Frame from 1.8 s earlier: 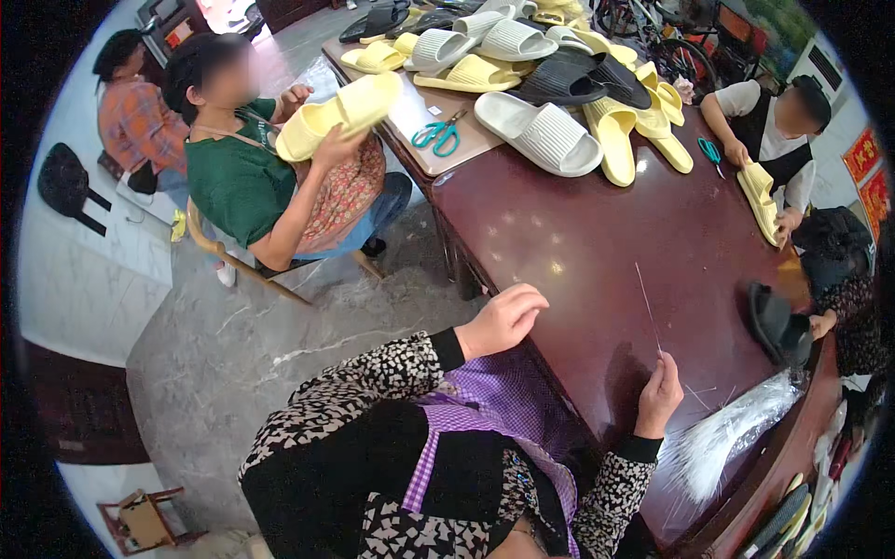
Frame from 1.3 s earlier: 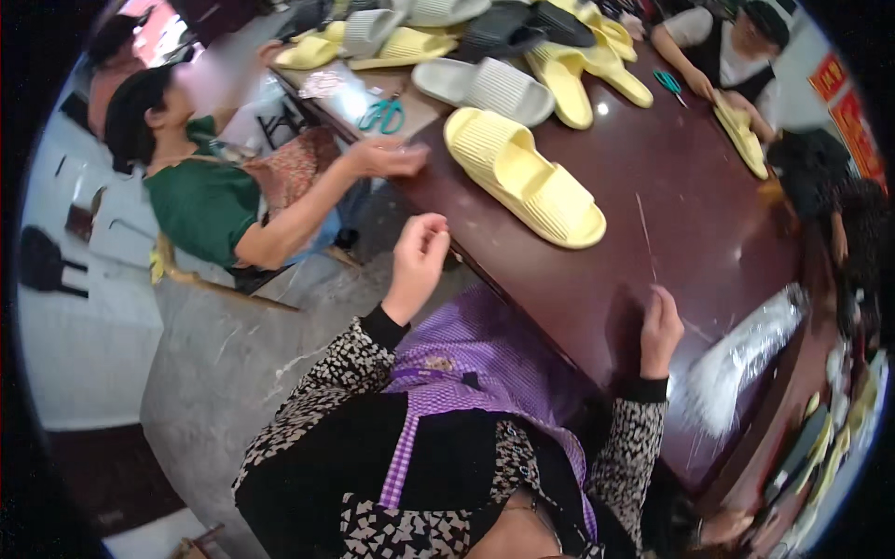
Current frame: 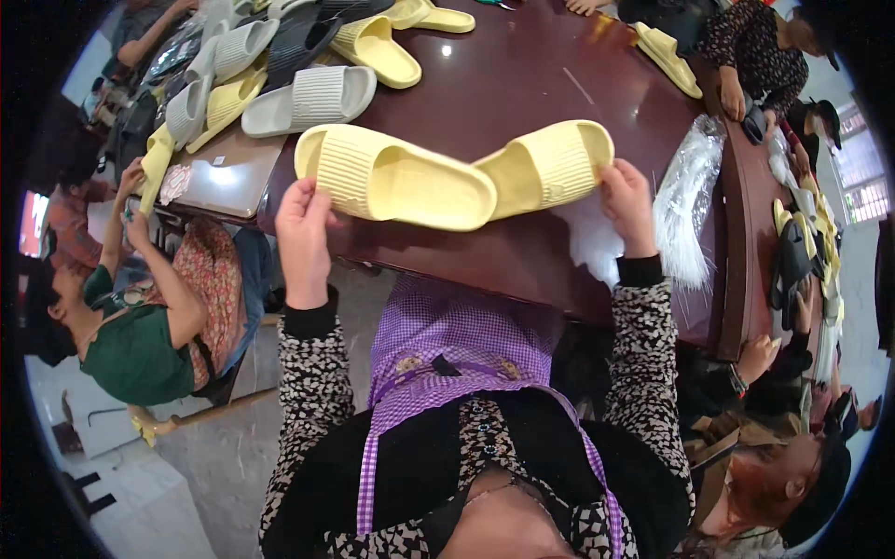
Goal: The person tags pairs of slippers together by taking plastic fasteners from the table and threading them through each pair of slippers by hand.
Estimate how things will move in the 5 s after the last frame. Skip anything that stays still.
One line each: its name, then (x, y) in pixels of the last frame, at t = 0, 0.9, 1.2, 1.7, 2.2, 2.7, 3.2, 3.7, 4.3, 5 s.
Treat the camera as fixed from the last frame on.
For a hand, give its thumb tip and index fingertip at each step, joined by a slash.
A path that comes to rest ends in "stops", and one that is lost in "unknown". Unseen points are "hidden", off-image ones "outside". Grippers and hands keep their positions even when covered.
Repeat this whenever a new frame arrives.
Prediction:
yellow slipper: (394, 177) (442, 179) (444, 189) (467, 173) stops
yellow slipper: (543, 168) (534, 245) stops
thin white plastic fastener: (587, 103) (567, 147) (569, 106) (548, 203) (536, 242) (543, 255) (552, 234) (587, 163) (496, 136) (543, 145)
left hand: (325, 189)/(325, 176) (427, 107)/(430, 106) (434, 121)/(434, 109) (516, 240)/(530, 243) (477, 292)/(474, 289) (488, 275)/(489, 271) (493, 235)/(492, 230) (479, 209)/(478, 210) (485, 210)/(487, 203) (479, 211)/(488, 196)
right hand: (603, 165)/(600, 172) (586, 172)/(578, 171) (603, 171)/(590, 160) (605, 155)/(585, 144) (530, 270)/(519, 275) (544, 263)/(532, 267) (560, 238)/(553, 256) (604, 161)/(606, 170) (521, 125)/(516, 121) (568, 134)/(564, 131)

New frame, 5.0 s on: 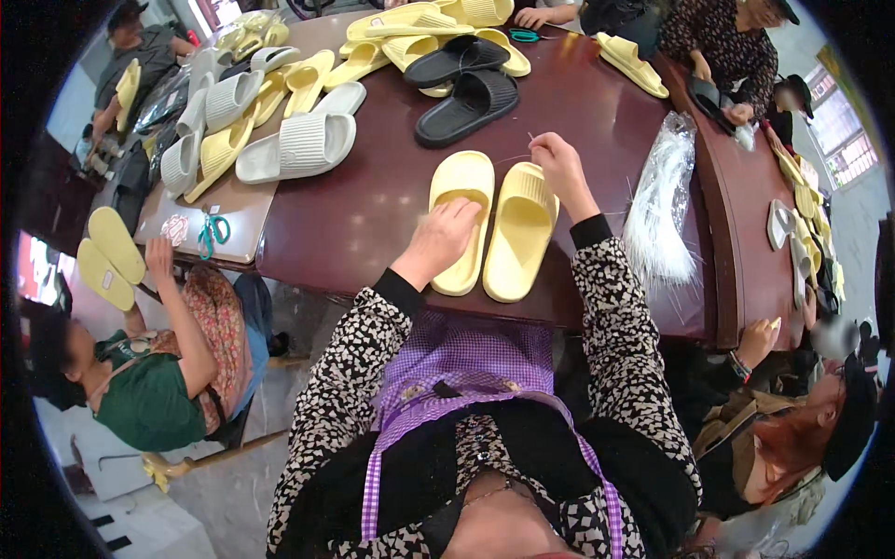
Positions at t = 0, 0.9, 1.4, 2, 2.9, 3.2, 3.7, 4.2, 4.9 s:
yellow slipper: (460, 210) (460, 210) (460, 210) (460, 210) (460, 210) (460, 210) (482, 210) (485, 210) (653, 136)
yellow slipper: (520, 231) (520, 231) (520, 231) (520, 231) (520, 231) (520, 231) (550, 232) (550, 221) (688, 151)
thin white plastic fastener: (517, 154) (540, 145) (527, 153) (528, 155) (531, 149) (553, 159) (553, 159) (553, 159) hidden
left hand: (471, 224)/(477, 209) (514, 157)/(516, 161) (511, 154)/(512, 157) (512, 158)/(514, 158) (499, 154)/(502, 153) (435, 137)/(437, 132) (450, 156)/(454, 153) (457, 155)/(461, 156) (433, 155)/(437, 155)
right hand: (535, 148)/(532, 147) (537, 159)/(533, 154) (530, 167)/(527, 165) (531, 166)/(529, 164) (526, 163)/(527, 160) (545, 153)/(547, 148) (532, 218)/(544, 199) (516, 199)/(530, 191) (696, 153)/(696, 140)

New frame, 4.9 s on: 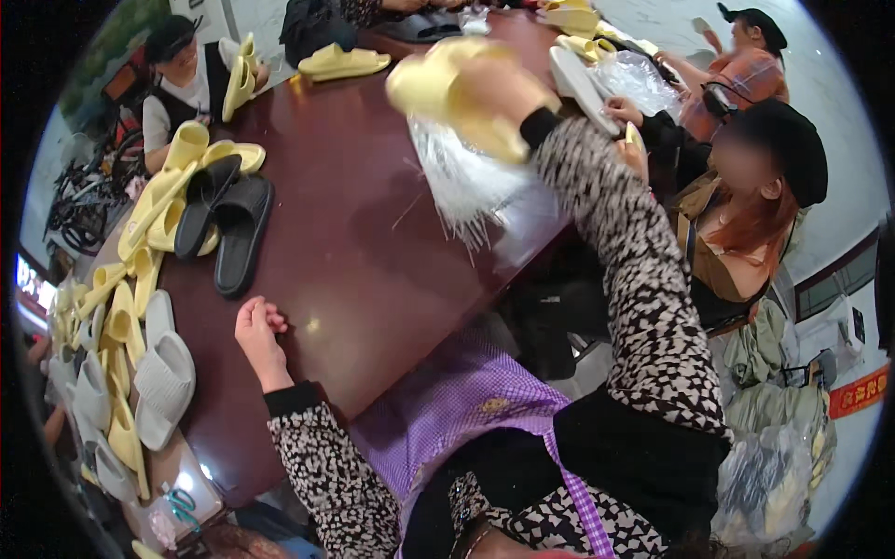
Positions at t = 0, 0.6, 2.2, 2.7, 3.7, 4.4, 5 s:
yellow slipper: (436, 95) (504, 100) stops
yellow slipper: (482, 77) (509, 79) stops
yellow slipper: hidden (189, 434) (189, 434) (189, 434) (189, 434) (189, 434) (276, 355)
yellow slipper: hidden (226, 386) (226, 386) (226, 386) (226, 386) (226, 386) (354, 297)
thin white plastic fastener: hidden hidden (451, 154) (434, 227) (285, 294) (372, 224) (387, 233)
left hand: (259, 296)/(263, 292) (259, 292)/(263, 289) (271, 288)/(273, 283) (425, 234)/(425, 223) (305, 361)/(306, 357) (270, 391)/(250, 388) (345, 342)/(313, 327)
right hand: (479, 81)/(471, 70) (461, 177)/(456, 172) (455, 158)/(449, 152) (438, 226)/(436, 217) (446, 186)/(439, 171) (379, 273)/(362, 285) (389, 285)/(388, 296)

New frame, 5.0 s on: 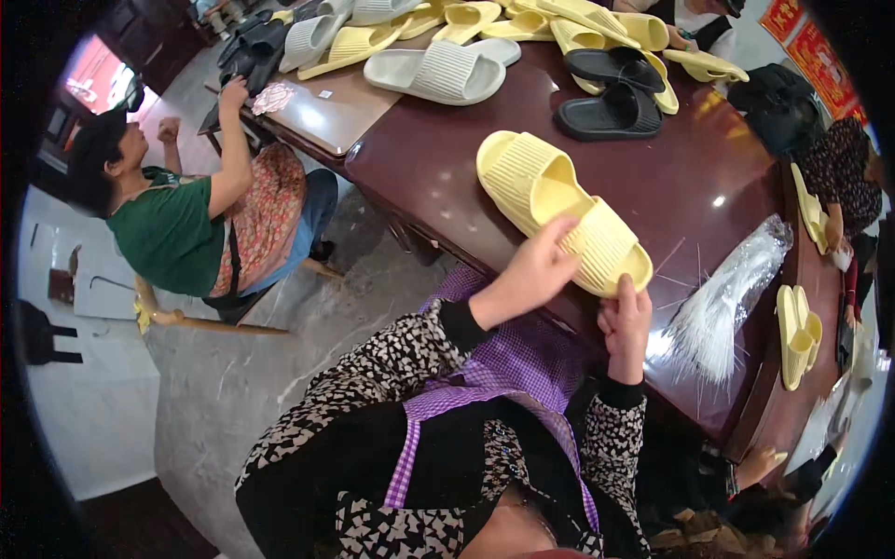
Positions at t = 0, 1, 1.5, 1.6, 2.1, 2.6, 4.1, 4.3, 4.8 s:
yellow slipper: (531, 186) (547, 203) (582, 250) (590, 277) stops
yellow slipper: (601, 245) (671, 292) (641, 322) stops
thin white plastic fastener: (666, 260) (723, 240) (751, 229) (727, 221) (746, 232) (692, 291) (624, 196) (630, 203) (674, 205)
left hand: (572, 251)/(571, 216) (522, 211)/(503, 157) (594, 222)/(621, 181) (622, 241)/(638, 205) (640, 336)/(643, 338) (600, 338)/(600, 335) (613, 286)/(614, 285) (612, 285)/(614, 282) (653, 227)/(662, 211)
right hand: (622, 275)/(611, 276) (708, 321)/(700, 313) (739, 259)/(724, 270) (739, 259)/(723, 268) (758, 283)/(754, 272) (670, 309)/(675, 303) (639, 202)/(636, 194) (637, 203)/(636, 199) (680, 216)/(679, 211)

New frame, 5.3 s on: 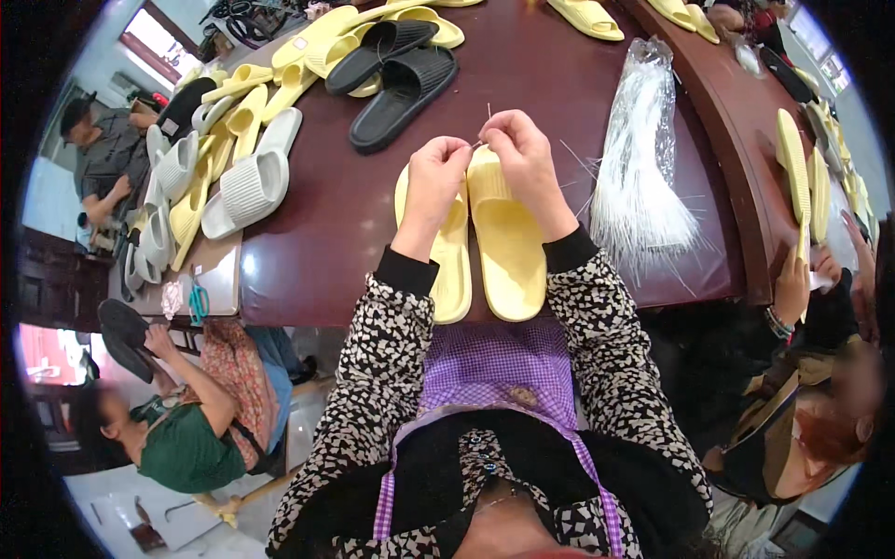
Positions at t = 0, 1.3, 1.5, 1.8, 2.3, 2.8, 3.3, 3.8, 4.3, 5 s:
thin white plastic fastener: (484, 133) (465, 150) (465, 151) (463, 157) (461, 157) (467, 138) (463, 139) stops
left hand: (470, 150)/(470, 149) (452, 150)/(458, 151) (452, 151)/(459, 151) (454, 152)/(460, 152) (451, 148)/(454, 142) (464, 153)/(465, 150) (451, 144)/(456, 147) stops
right hand: (487, 134)/(486, 132) (481, 150)/(477, 149) (483, 149)/(478, 148) (483, 151)/(476, 150) (475, 152)/(471, 148) (479, 145)/(477, 147) stops

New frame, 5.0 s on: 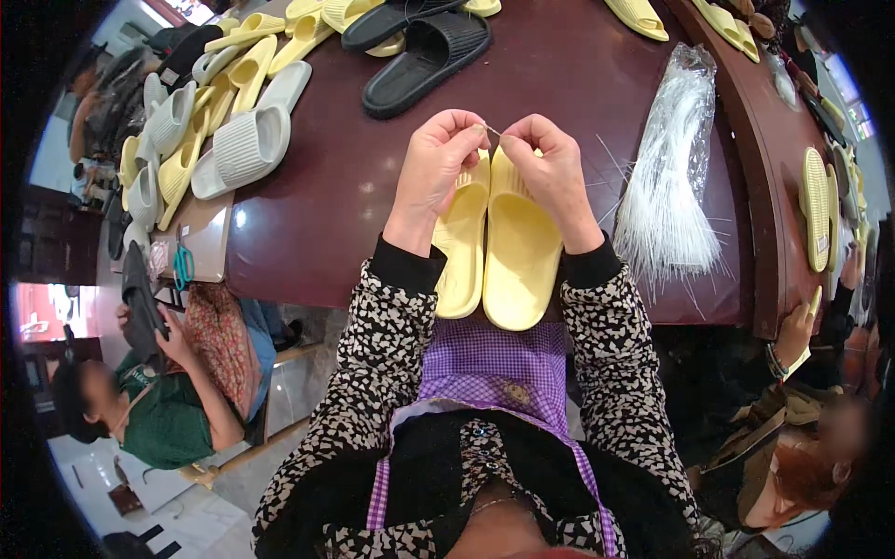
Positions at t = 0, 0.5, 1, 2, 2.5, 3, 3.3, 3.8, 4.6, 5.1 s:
yellow slipper: (461, 238) (461, 238) (461, 238) (461, 238) (464, 177) (677, 120) (806, 198) (806, 198) hidden hidden
yellow slipper: (522, 242) (522, 242) (522, 242) (522, 242) (539, 186) (742, 148) (793, 147) (793, 147) hidden hidden
black slipper: (144, 328) (144, 328) (144, 328) (144, 328) (262, 203) (279, 212) (338, 185) (382, 194) (447, 164) (447, 164)
black slipper: (137, 277) (137, 277) (137, 277) (137, 277) (325, 156) (345, 167) (445, 140) (504, 167) (557, 175) (557, 175)
left hand: (481, 127)/(483, 126) (482, 129)/(485, 127) (481, 128)/(484, 127) (456, 147)/(453, 126) (238, 234)/(225, 231) (235, 254)/(240, 239) (291, 231)/(295, 209) (317, 241)/(319, 216) (399, 141)/(402, 121) (539, 217)/(548, 200)

